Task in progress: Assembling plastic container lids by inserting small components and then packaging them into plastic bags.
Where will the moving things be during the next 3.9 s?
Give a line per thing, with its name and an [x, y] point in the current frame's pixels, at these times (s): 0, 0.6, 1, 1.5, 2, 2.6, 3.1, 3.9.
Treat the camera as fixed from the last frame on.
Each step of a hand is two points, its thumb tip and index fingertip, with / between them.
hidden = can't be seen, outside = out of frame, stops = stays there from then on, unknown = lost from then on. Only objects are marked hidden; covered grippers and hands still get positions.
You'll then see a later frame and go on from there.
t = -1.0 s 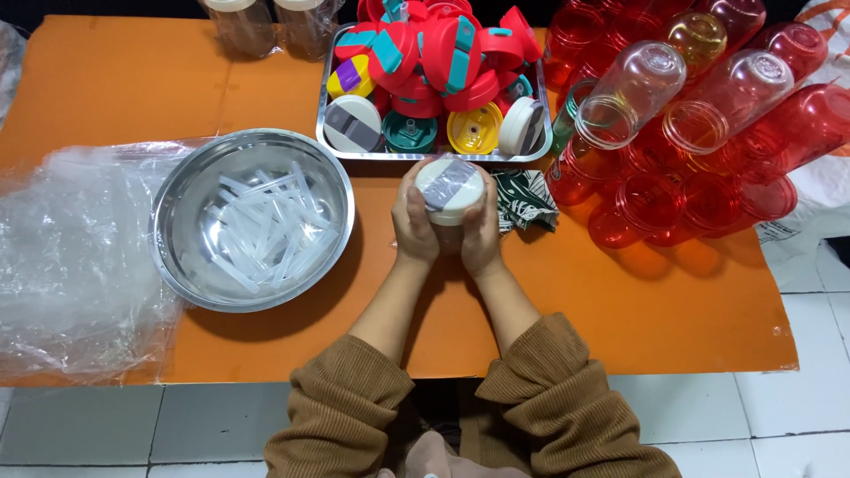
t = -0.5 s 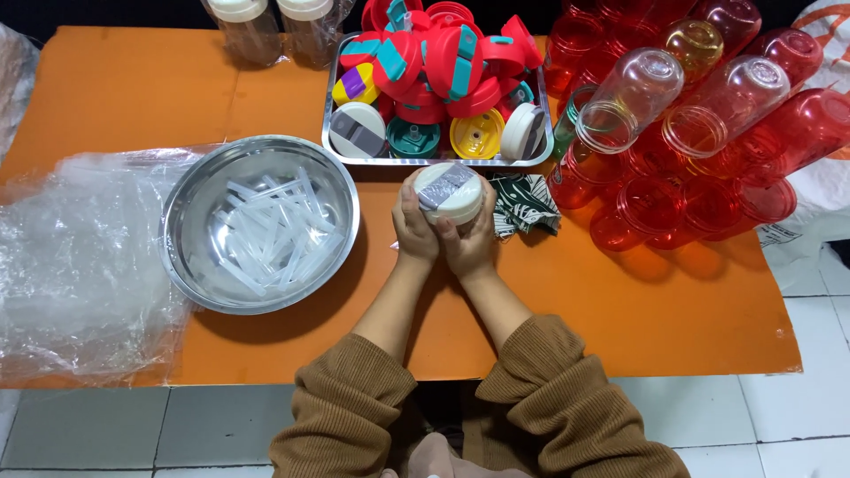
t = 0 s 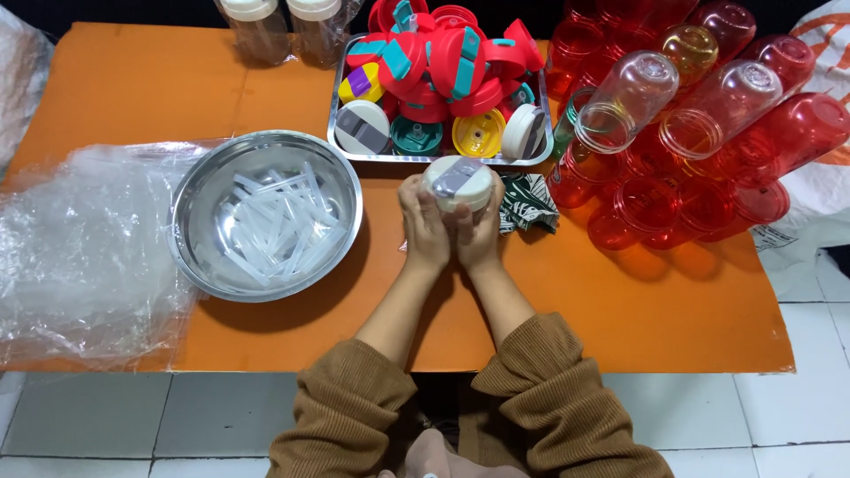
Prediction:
clear bottle with white lid in a plastic bag: [457, 195] [456, 220] [326, 155] [193, 22] [185, 34] [192, 16] [198, 24] [174, 13]
left hand: [416, 195]/[427, 181] [488, 276]/[435, 225] [373, 212]/[317, 164] [239, 81]/[190, 39] [206, 64]/[177, 44] [210, 60]/[197, 34] [217, 67]/[179, 49] [313, 140]/[307, 99]
right hand: [456, 207]/[478, 164] [478, 210]/[488, 201] [357, 165]/[387, 163] [198, 46]/[233, 36] [204, 53]/[233, 27] [218, 63]/[221, 16] [230, 85]/[224, 43] [329, 192]/[317, 159]

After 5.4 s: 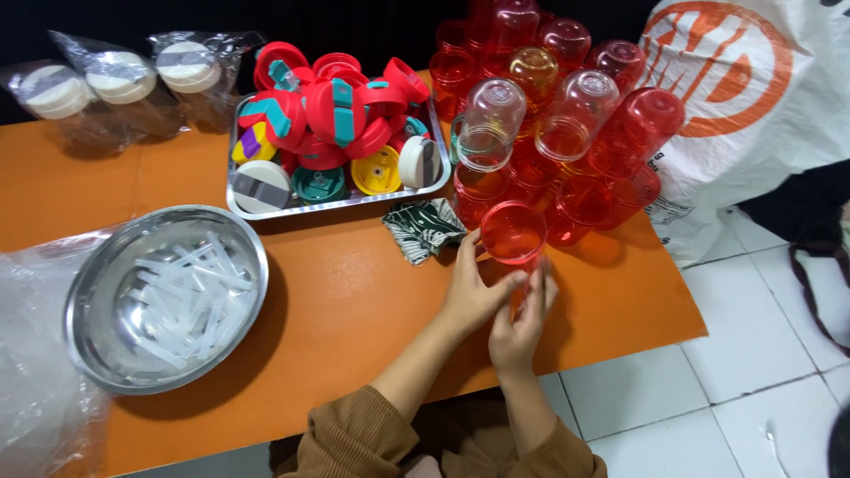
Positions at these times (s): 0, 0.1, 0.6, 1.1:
red translucent bottle: [513, 239] [501, 241] [363, 216] [347, 216]
green and white patterned cloth: [424, 228] [424, 228] [433, 225] [402, 255]
left hand: [528, 277]/[490, 224] [529, 282]/[483, 220] [332, 215]/[359, 199] [309, 209]/[341, 198]
right hand: [511, 296]/[539, 260] [502, 301]/[524, 269] [406, 270]/[407, 234] [416, 263]/[409, 263]

